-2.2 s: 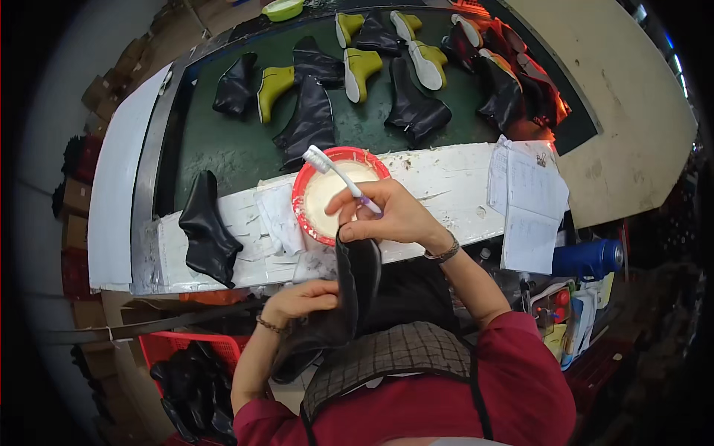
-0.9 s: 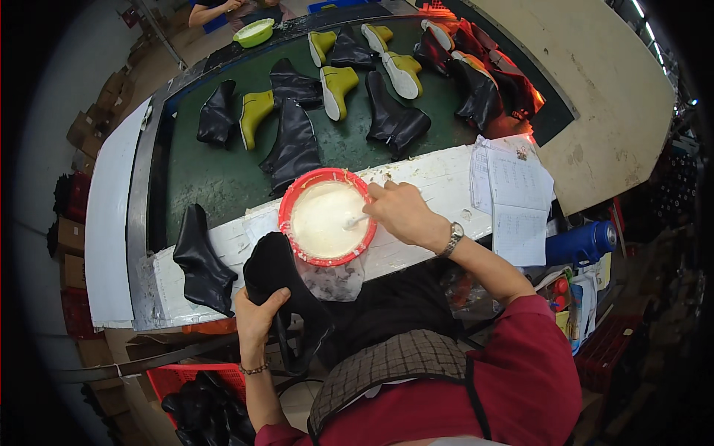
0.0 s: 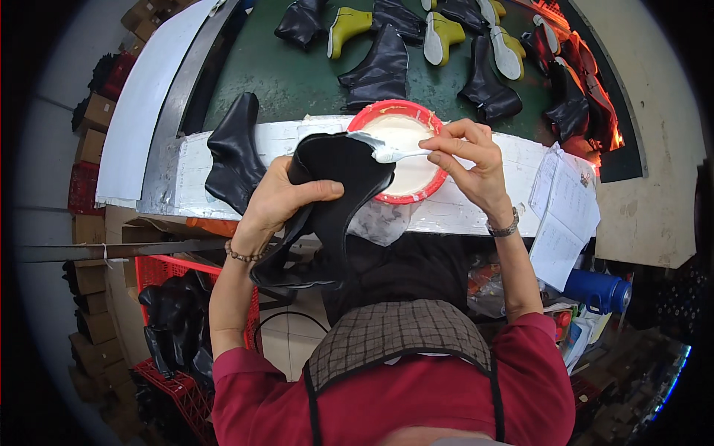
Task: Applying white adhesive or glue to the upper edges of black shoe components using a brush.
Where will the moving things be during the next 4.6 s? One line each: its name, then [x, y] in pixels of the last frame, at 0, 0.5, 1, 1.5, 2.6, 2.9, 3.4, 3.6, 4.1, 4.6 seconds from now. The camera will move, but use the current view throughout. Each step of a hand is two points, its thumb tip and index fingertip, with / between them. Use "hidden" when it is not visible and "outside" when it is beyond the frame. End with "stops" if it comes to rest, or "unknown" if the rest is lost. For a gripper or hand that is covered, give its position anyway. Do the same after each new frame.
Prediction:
white and purple toothbrush: [413, 153] [414, 142] [440, 159] [450, 158] [439, 152] [414, 149] [414, 145] [412, 165] [406, 179] [431, 155]
black leather boot upper: [329, 201] [315, 168] [306, 152] [296, 148] [296, 140] [334, 153] [343, 137] [348, 127] [339, 108] [279, 134]
left hand: [339, 188]/[340, 174] [307, 143]/[300, 140] [311, 216]/[287, 145] [270, 190]/[269, 144] [281, 190]/[271, 169] [318, 196]/[290, 187] [328, 186]/[290, 175] [333, 178]/[298, 165] [327, 142]/[292, 138] [255, 182]/[252, 173]
right hand: [433, 159]/[427, 145] [432, 157]/[427, 144] [451, 163]/[454, 157] [459, 166]/[461, 158] [450, 163]/[452, 157] [431, 154]/[430, 144] [433, 154]/[434, 139] [432, 171]/[431, 156] [427, 183]/[425, 167] [444, 153]/[446, 149]

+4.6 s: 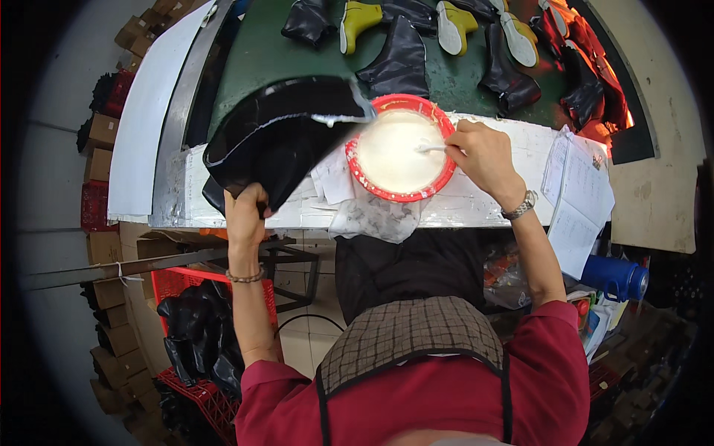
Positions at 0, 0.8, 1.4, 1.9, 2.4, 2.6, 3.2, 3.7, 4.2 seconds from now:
white and purple toothbrush: [438, 148] [448, 109] [410, 123] [426, 129] [389, 134] [438, 132] [486, 126] [498, 137] [469, 125]
black leather boot upper: [281, 139] [313, 146] [347, 178] [357, 193] [386, 203] [341, 179] [267, 101] [289, 61] [333, 57]
left hand: [261, 191]/[257, 182] [282, 205]/[284, 206] [297, 218]/[296, 218] [308, 222]/[309, 219] [326, 230]/[334, 226] [292, 223]/[305, 203] [282, 140]/[301, 135] [293, 91]/[278, 87] [292, 96]/[284, 71]
right hand: [452, 146]/[453, 141] [440, 139]/[447, 110] [435, 124]/[426, 105] [446, 132]/[438, 121] [415, 132]/[406, 117] [451, 134]/[447, 118] [475, 149]/[487, 130] [474, 180]/[497, 121] [466, 158]/[480, 117]

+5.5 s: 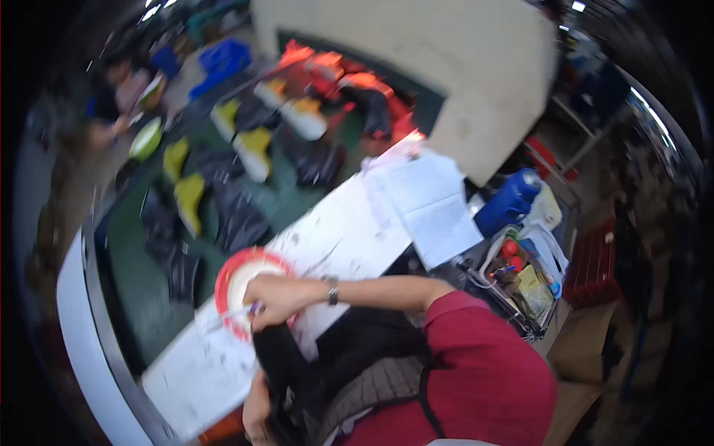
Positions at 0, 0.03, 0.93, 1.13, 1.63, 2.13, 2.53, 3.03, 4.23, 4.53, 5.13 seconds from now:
white and purple toothbrush: [234, 316] [240, 318] [258, 285] [262, 288] [248, 287] [237, 283] [205, 271] [232, 352] [253, 249] [255, 283] [254, 286]
black leather boot upper: [284, 374] [289, 378] [258, 345] [242, 345] [229, 340] [242, 358] [219, 329] [190, 303] [230, 305] [211, 301] [203, 296]
left hand: [276, 375]/[271, 351] [282, 374]/[275, 347] [251, 345]/[249, 338] [229, 338]/[225, 331] [213, 333]/[209, 327] [232, 353]/[229, 344] [192, 326]/[186, 317] [213, 339]/[170, 310] [253, 366]/[205, 335] [238, 348]/[185, 325] [229, 353]/[180, 326]
right hand: [256, 327]/[256, 315] [259, 329]/[260, 316] [271, 277]/[263, 272] [274, 283]/[265, 277] [263, 282]/[254, 276] [247, 274]/[238, 271] [225, 332]/[196, 301] [240, 342]/[216, 334] [269, 250]/[265, 242] [271, 278]/[261, 270] [270, 283]/[263, 276]

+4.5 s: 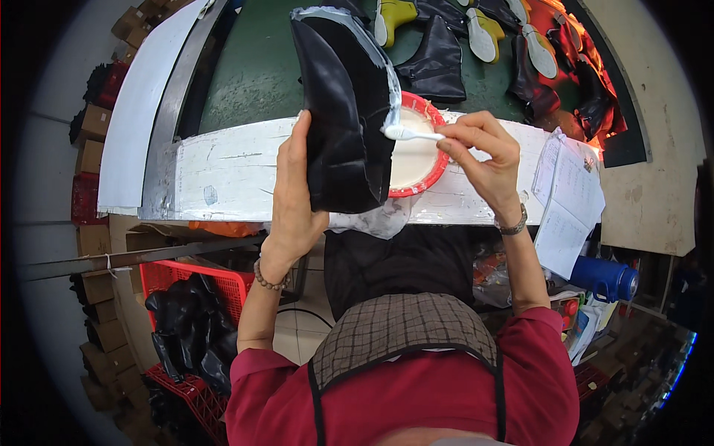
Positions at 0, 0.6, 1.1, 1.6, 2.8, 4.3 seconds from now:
white and purple toothbrush: [422, 135] [420, 137] [424, 133] [407, 173] [395, 136] [470, 112]
black leather boot upper: [346, 114] [340, 103] [342, 113] [333, 101] [354, 202] [236, 69]
left hand: [334, 181]/[305, 115] [318, 179]/[299, 111] [331, 174]/[300, 114] [321, 161]/[294, 111] [291, 242]/[309, 198] [242, 86]/[247, 85]
right hand: [441, 144]/[441, 129] [440, 149]/[440, 137] [443, 141]/[443, 124] [426, 177]/[423, 171] [420, 135]/[414, 124] [473, 127]/[467, 134]

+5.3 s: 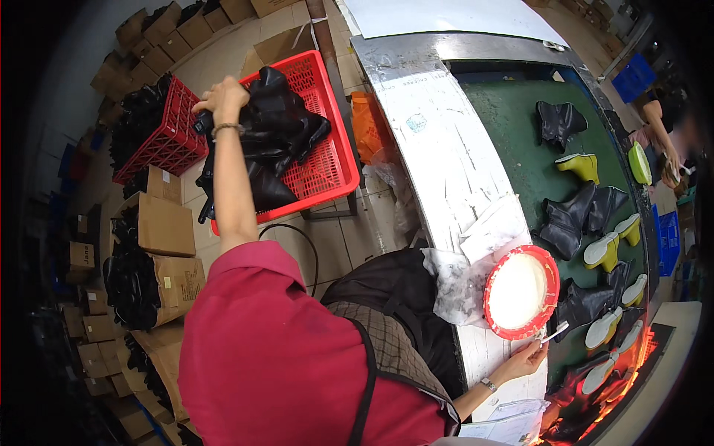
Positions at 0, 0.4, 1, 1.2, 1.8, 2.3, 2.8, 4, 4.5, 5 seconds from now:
white and purple toothbrush: [550, 337] [550, 335] [550, 337] [538, 333] [531, 326] [534, 310] [530, 315] [562, 313] [523, 326] [516, 319]
black leather boot upper: [218, 118] [221, 64] [472, 183] [476, 192] [463, 224] [474, 266] [493, 206] [521, 271] [562, 250] [559, 235]
left hand: [235, 99]/[228, 84] [204, 82]/[192, 70] [419, 192]/[463, 174] [459, 204]/[480, 160] [503, 219]/[505, 211] [507, 265]/[504, 257] [528, 195]/[524, 172] [467, 271]/[515, 243] [521, 258]/[556, 220] [520, 233]/[550, 228]
right hand: [539, 342]/[544, 338] [538, 342]/[542, 338] [540, 346]/[542, 338] [535, 348]/[541, 343] [531, 339]/[534, 337] [532, 322]/[541, 319] [533, 325]/[538, 322] [557, 324]/[563, 321] [519, 339]/[534, 337] [514, 332]/[518, 329]

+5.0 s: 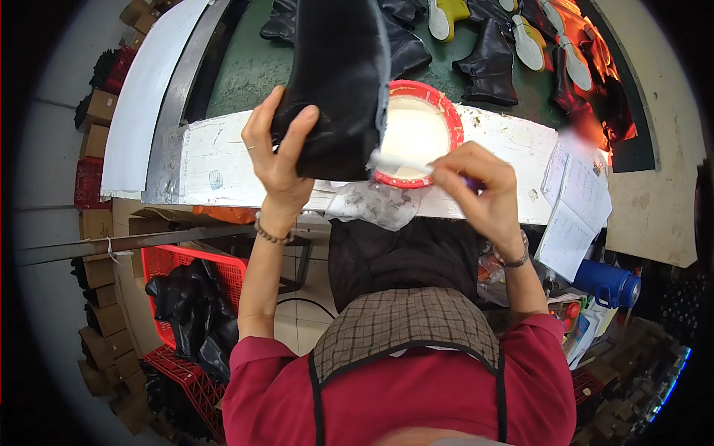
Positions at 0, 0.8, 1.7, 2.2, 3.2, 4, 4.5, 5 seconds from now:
white and purple toothbrush: [422, 168] [447, 131] [404, 129] [478, 77] [488, 113] [486, 105] [486, 107] [449, 134]
black leather boot upper: [335, 89] [303, 169] [384, 201] [295, 122] [280, 33] [292, 60] stops
black leather boot upper: hidden hidden hidden hidden hidden [183, 308] [216, 208] [298, 154]
left hand: [321, 135]/[308, 108] [241, 204]/[250, 171] [307, 239]/[336, 200] [279, 182]/[287, 152] [270, 66]/[259, 52] [174, 306]/[161, 323] [198, 241]/[178, 225] [323, 151]/[275, 116]
right hand: [436, 177]/[437, 169] [457, 135]/[457, 123] [430, 129]/[426, 119] [481, 95]/[473, 97] [488, 129]/[484, 129] [487, 118]/[483, 114] [488, 122]/[483, 121] [466, 136]/[465, 130]

